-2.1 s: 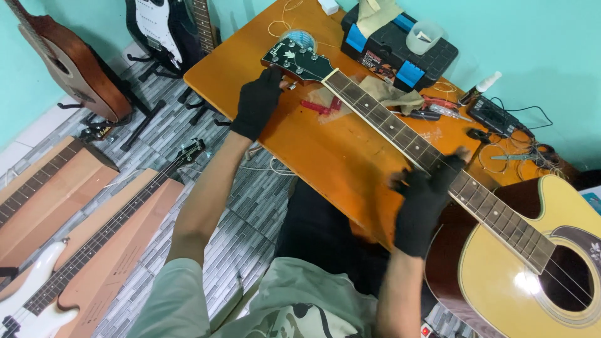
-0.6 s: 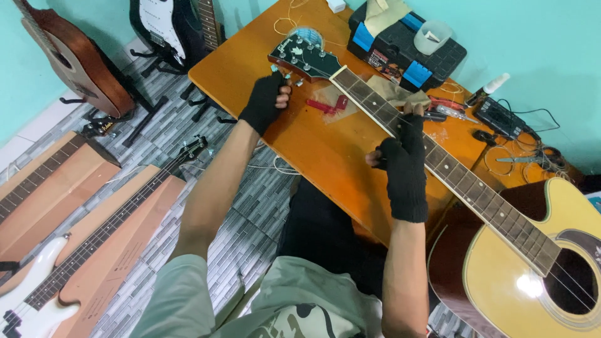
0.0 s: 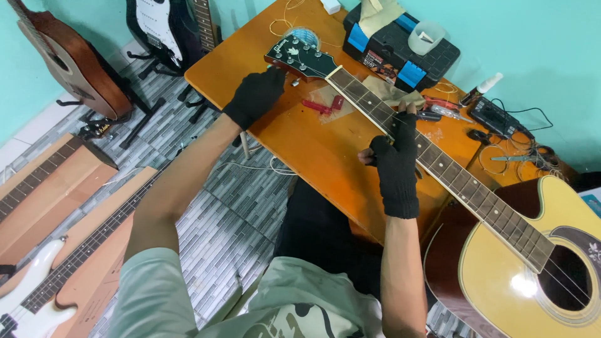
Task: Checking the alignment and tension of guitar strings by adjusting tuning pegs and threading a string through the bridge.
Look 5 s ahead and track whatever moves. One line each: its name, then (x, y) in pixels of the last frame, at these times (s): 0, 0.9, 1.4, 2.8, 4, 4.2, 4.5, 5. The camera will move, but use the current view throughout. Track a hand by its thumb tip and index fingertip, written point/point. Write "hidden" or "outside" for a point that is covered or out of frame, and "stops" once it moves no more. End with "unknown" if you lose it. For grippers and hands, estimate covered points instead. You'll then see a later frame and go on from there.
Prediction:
steel guitar string: (413, 132) (428, 149) (441, 158) (440, 160) (424, 150) (422, 146) (424, 151) (420, 148)
left hand: (284, 84)/(278, 80) (282, 81)/(275, 77) (279, 78)/(276, 90) (274, 79)/(273, 77) (279, 67)/(279, 76) (280, 73)/(278, 79) (282, 81)/(278, 74) (280, 75)/(274, 89)
right hand: (377, 135)/(410, 107) (398, 151)/(424, 127) (404, 178)/(472, 148) (422, 172)/(453, 160) (389, 130)/(392, 123) (303, 91)/(335, 57) (309, 91)/(344, 54) (348, 127)/(372, 84)

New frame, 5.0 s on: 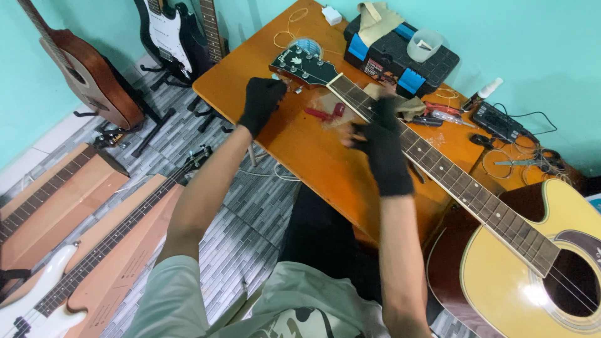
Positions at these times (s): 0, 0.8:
steel guitar string: (424, 153) (442, 159)
left hand: (288, 83)/(281, 97) (332, 71)/(329, 77)
right hand: (353, 132)/(376, 91) (413, 156)/(420, 149)

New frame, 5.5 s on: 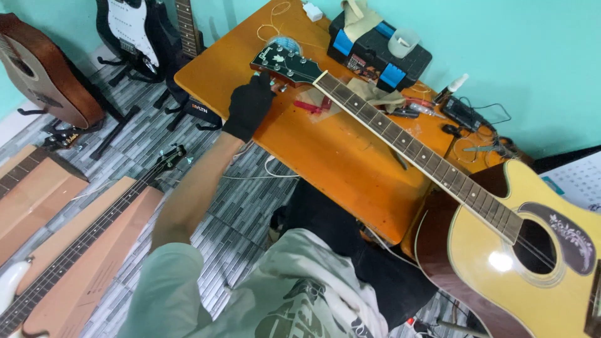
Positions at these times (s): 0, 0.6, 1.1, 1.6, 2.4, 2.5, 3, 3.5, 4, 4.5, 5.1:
chrome tuning peg: (271, 83) (272, 81) (275, 82) (290, 84) stops
bunch of thin loose guitar strings: hidden hidden hidden hidden hidden hidden outside outside (587, 150) outside (405, 225)
left hand: (281, 86)/(264, 82) (267, 69)/(274, 95) (272, 76)/(278, 95) (373, 149)/(374, 138) (391, 155)/(392, 152) (389, 156)/(393, 152) (392, 152)/(392, 154) (404, 157)/(407, 157) (522, 166)/(550, 128) outside (298, 212)/(306, 204)

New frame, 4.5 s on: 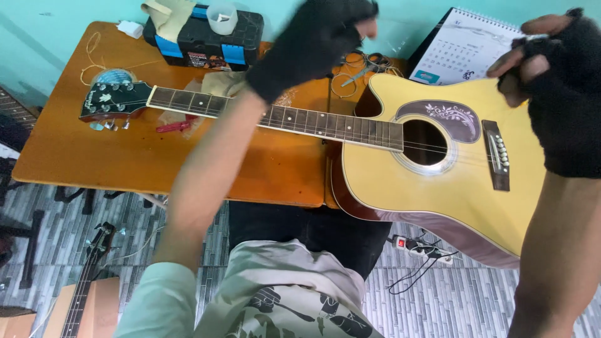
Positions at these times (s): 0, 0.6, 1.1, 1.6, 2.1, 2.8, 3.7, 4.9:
bunch of thin loose guitar strings: (441, 47) (292, 194) (336, 183) (343, 188) (340, 191) (323, 209) (312, 206) (365, 207)
left hand: (373, 26)/(376, 29) (193, 241)/(198, 228) (307, 175)/(318, 172) (328, 185)/(330, 183) (320, 192)/(325, 190) (265, 229)/(270, 226) (252, 246)/(256, 236) (353, 210)/(352, 217)
right hand: (527, 56)/(532, 33) (366, 184)/(364, 163) (357, 185)/(355, 166) (368, 206)/(376, 201) (376, 195)/(373, 193) (392, 175)/(393, 195) (378, 213)/(374, 195) (396, 186)/(398, 205)

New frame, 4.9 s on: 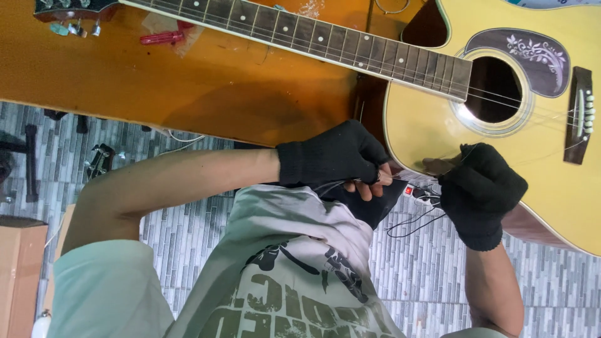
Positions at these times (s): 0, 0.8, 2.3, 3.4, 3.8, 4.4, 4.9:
bunch of thin loose guitar strings: (406, 173) (410, 178) (434, 158) (422, 155) (417, 157) (414, 151) (394, 142)
left hand: (394, 178)/(389, 185) (390, 181)/(380, 192) (393, 166)/(383, 186) (365, 159)/(364, 171) (372, 166)/(359, 171) (360, 157)/(370, 174) (353, 141)/(377, 160)
right hand: (449, 150)/(446, 173) (478, 163)/(469, 169) (545, 164)/(535, 144) unknown

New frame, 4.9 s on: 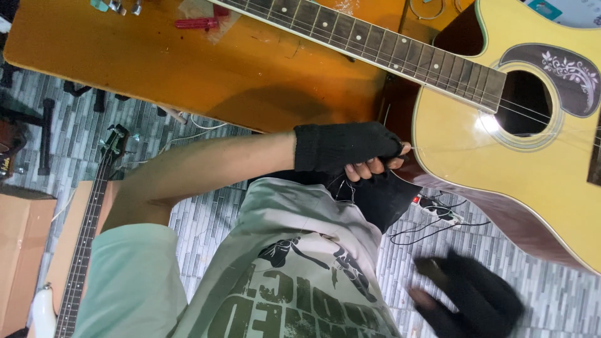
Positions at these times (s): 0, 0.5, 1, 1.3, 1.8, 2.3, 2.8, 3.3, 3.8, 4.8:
bunch of thin loose guitar strings: (418, 149) (409, 130) (407, 145) (400, 155) (393, 161) (389, 150) (385, 156) (384, 196) (397, 198) (364, 175)
left hand: (376, 145)/(398, 166) (391, 121)/(391, 145) (394, 160)/(404, 160) (374, 179)/(390, 170) (369, 182)/(385, 167) (365, 160)/(375, 156) (350, 142)/(359, 126) (265, 227)/(305, 143) (396, 195)/(404, 190) (350, 178)/(351, 165)
right hand: (401, 260)/(419, 240) (360, 192)/(373, 186) (367, 194)/(374, 193) (372, 195)/(377, 193) (366, 193)/(366, 194) (373, 190)/(374, 188) (394, 209)/(389, 210) (363, 226)/(358, 227) (365, 228)/(358, 233) (366, 202)/(364, 183)

